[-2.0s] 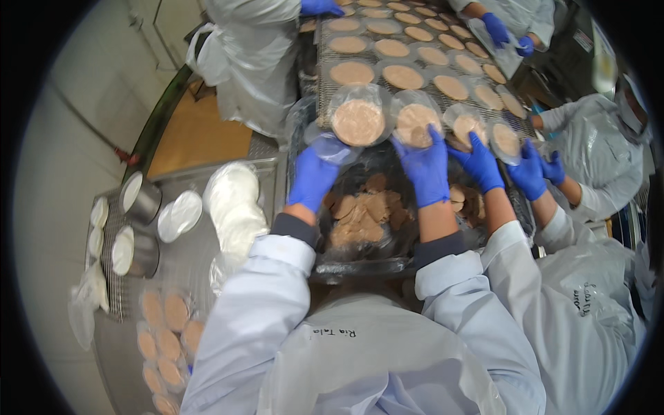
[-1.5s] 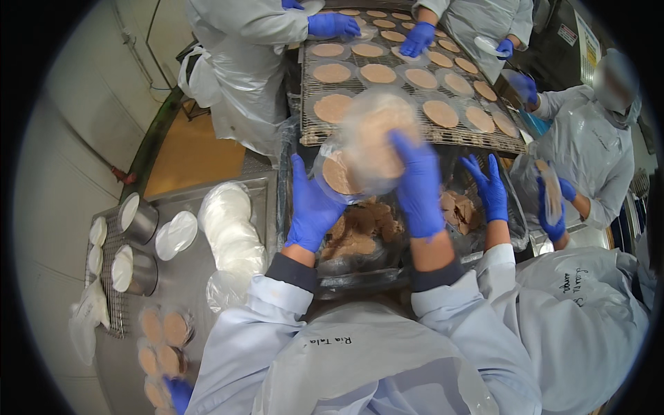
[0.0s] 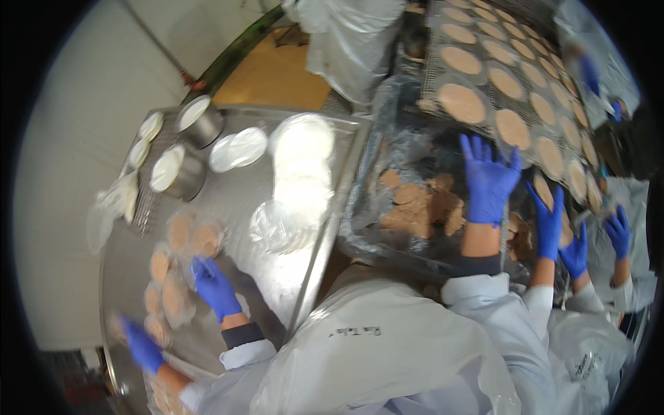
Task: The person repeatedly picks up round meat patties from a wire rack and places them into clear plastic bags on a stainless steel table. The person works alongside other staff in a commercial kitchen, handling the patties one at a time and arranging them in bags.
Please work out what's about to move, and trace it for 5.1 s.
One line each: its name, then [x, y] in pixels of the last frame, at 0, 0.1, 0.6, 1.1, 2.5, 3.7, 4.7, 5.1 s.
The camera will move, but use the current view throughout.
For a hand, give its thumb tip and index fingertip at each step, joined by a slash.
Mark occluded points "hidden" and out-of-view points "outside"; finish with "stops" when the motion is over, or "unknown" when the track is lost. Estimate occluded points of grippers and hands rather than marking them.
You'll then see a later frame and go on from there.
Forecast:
round meat patty on plastic film: [462, 103] [462, 103] [442, 145] [398, 143] [446, 142] hidden hidden hidden
round meat patty on plastic film: [513, 129] [513, 129] [526, 141] [512, 81] hidden hidden hidden hidden
round meat patty on plastic film: hidden hidden hidden hidden [454, 64] [454, 64] [418, 150] [451, 138]
round meat patty on plastic film: hidden hidden hidden hidden hidden [477, 68] [477, 68] [459, 121]
round meat patty on plastic film: hidden hidden hidden hidden hidden [519, 92] [519, 92] [525, 125]
left hand: [203, 265]/[200, 257] [255, 209]/[259, 197] [425, 144]/[429, 140] [369, 127]/[387, 128] [431, 105]/[449, 109] [400, 146]/[398, 134] [410, 129]/[425, 131] [447, 120]/[454, 118]
right hand: [517, 148]/[498, 140] [515, 144]/[492, 130] [530, 154]/[525, 145] [528, 150]/[520, 133] [543, 157]/[510, 145] [535, 169]/[540, 161] [511, 142]/[535, 128] [524, 141]/[523, 129]

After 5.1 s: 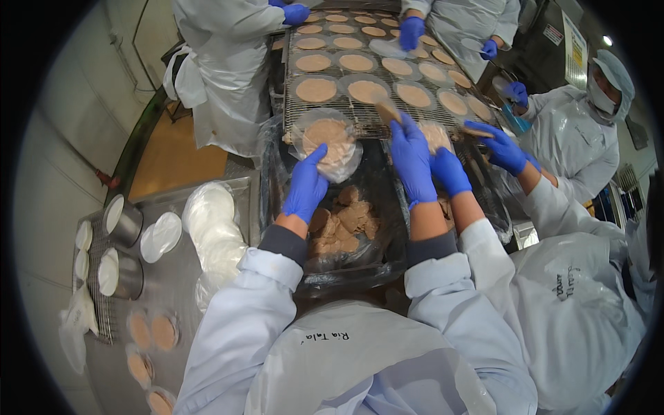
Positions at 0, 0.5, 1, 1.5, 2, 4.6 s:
round meat patty on plastic film: [325, 139] [229, 255] [163, 386] stops
round meat patty on plastic film: [316, 90] [316, 90] [316, 90] [316, 90] [316, 168] hidden
left hand: [317, 143]/[326, 138] [221, 258]/[230, 246] [225, 306]/[218, 288] [290, 169]/[304, 168] [295, 158]/[314, 151] [307, 151]/[311, 142]
right hand: [390, 126]/[388, 116] [295, 182]/[286, 171] [376, 125]/[352, 124] [381, 147]/[368, 143] [400, 134]/[374, 139] [398, 131]/[385, 126]

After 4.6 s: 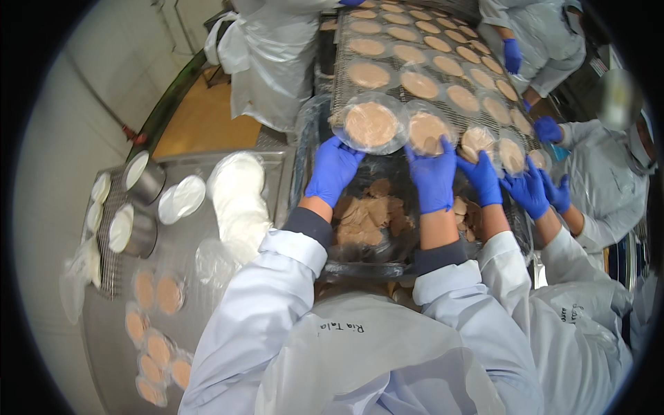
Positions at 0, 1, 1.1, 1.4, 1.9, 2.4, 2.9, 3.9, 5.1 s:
round meat patty on plastic film: [370, 123] [359, 145] [373, 140] hidden hidden hidden hidden hidden hidden
round meat patty on plastic film: [368, 75] [368, 75] [372, 118] [341, 152] hidden hidden hidden hidden hidden
round meat patty on plastic film: [419, 84] [419, 84] [419, 84] [446, 132] [253, 219] [171, 370] stops
round meat patty on plastic film: hidden hidden hidden [376, 93] [376, 93] [376, 93] [356, 159] [381, 159] [172, 255]
left hand: [353, 137]/[358, 129] [336, 126]/[358, 125] [359, 120]/[371, 119] [334, 152]/[341, 147] [249, 213]/[255, 199] [247, 201]/[243, 188] [336, 156]/[349, 152] [353, 186]/[359, 151] [171, 260]/[178, 248]
right hand: [445, 136]/[432, 129] [461, 152]/[441, 149] [466, 141]/[445, 137] [465, 139]/[454, 130] [358, 147]/[351, 140] [431, 134]/[411, 124] [453, 122]/[445, 116] [430, 163]/[394, 147] [435, 158]/[428, 151]

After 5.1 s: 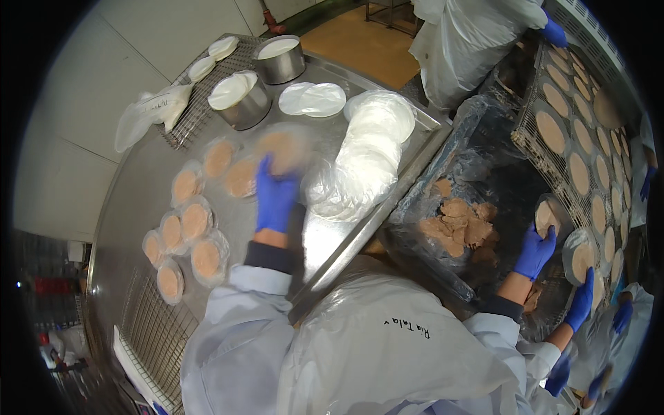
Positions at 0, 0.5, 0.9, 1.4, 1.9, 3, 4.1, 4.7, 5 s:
round meat patty on plastic film: [546, 219] [533, 211] [556, 208] [486, 185] [565, 209] hidden hidden hidden hidden
round meat patty on plastic film: [550, 132] [550, 132] [559, 179] [197, 199] [197, 199] [197, 199] hidden hidden hidden
round meat patty on plastic film: hidden hidden hidden hidden [557, 121] [557, 121] [496, 152] [471, 159] [454, 154]
round meat patty on plastic film: hidden hidden hidden hidden hidden hidden [578, 199] [624, 211] hidden
left hand: [274, 153]/[287, 145] [323, 154]/[323, 151] [522, 164]/[521, 162] [320, 189]/[318, 174] [503, 171]/[501, 153] [358, 185]/[357, 164] [490, 124]/[505, 136] [462, 145]/[472, 146] [442, 136]/[457, 140]
right hand: [552, 224]/[549, 213] [552, 220]/[545, 205] [560, 215]/[560, 202] [500, 190]/[496, 177] [576, 226]/[569, 206] [574, 203]/[559, 189] [580, 227]/[572, 205] [602, 199]/[616, 201] [503, 180]/[515, 162]

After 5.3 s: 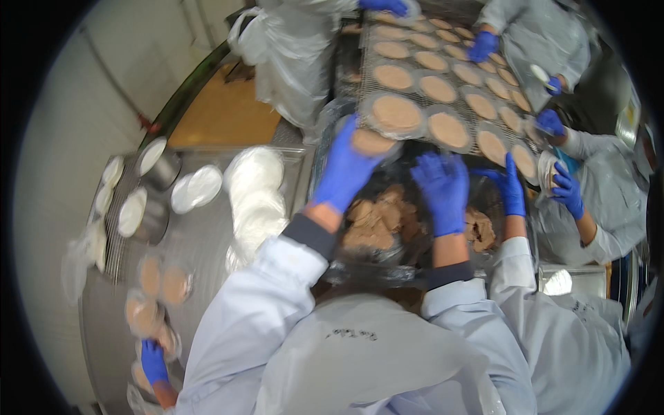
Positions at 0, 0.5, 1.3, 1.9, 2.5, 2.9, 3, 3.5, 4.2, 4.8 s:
round meat patty on plastic film: [371, 142] [331, 179] hidden hidden hidden hidden hidden hidden hidden hidden
round meat patty on plastic film: [448, 130] [438, 161] [425, 161] [462, 136] [396, 144] hidden hidden hidden hidden hidden
round meat patty on plastic film: hidden [380, 108] [380, 108] [402, 154] hidden hidden hidden hidden hidden hidden
round meat patty on plastic film: hidden hidden hidden hidden [449, 136] [399, 139] [344, 155] [172, 325] stops
round meat patty on plastic film: hidden hidden hidden hidden hidden [399, 92] [399, 92] [399, 92] [339, 145] [394, 141]
left hand: [354, 119]/[373, 119] [319, 185]/[325, 176] [304, 165]/[308, 160] [359, 126]/[396, 129] [374, 121]/[389, 120] [357, 142]/[374, 141] [332, 155]/[339, 148] [274, 199]/[277, 188] [315, 145]/[326, 139] [372, 118]/[385, 119]
right hand: [456, 158]/[441, 154] [450, 166]/[444, 157] [453, 162]/[436, 153] [476, 138]/[467, 126] [469, 154]/[456, 150] [417, 150]/[415, 138] [377, 159]/[365, 146] [486, 140]/[462, 136] [481, 94]/[508, 88] [471, 154]/[453, 152]

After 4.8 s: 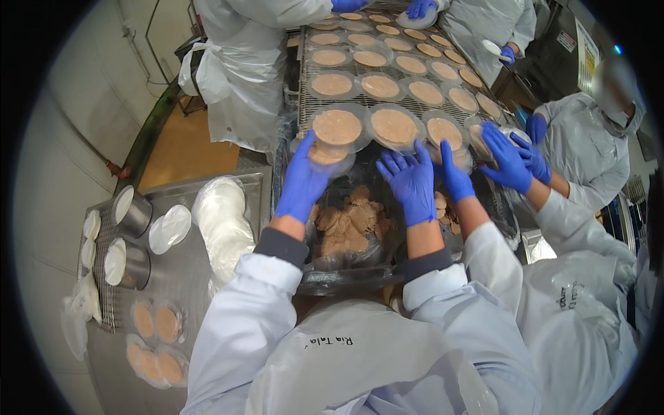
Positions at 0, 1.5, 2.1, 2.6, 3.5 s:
round meat patty on plastic film: [327, 153] [244, 229] [168, 406] hidden hidden
round meat patty on plastic film: hidden [401, 149] [354, 170] [394, 143] [330, 158]
round meat patty on plastic film: hidden [290, 126] [290, 126] [337, 143] hidden
left hand: [310, 133]/[325, 130] [251, 230]/[261, 221] [228, 282]/[227, 277] [351, 162]/[341, 147] [305, 141]/[331, 136]
right hand: [417, 143]/[401, 145] [407, 155]/[403, 148] [366, 170]/[357, 166] [408, 151]/[402, 144] [413, 144]/[402, 143]

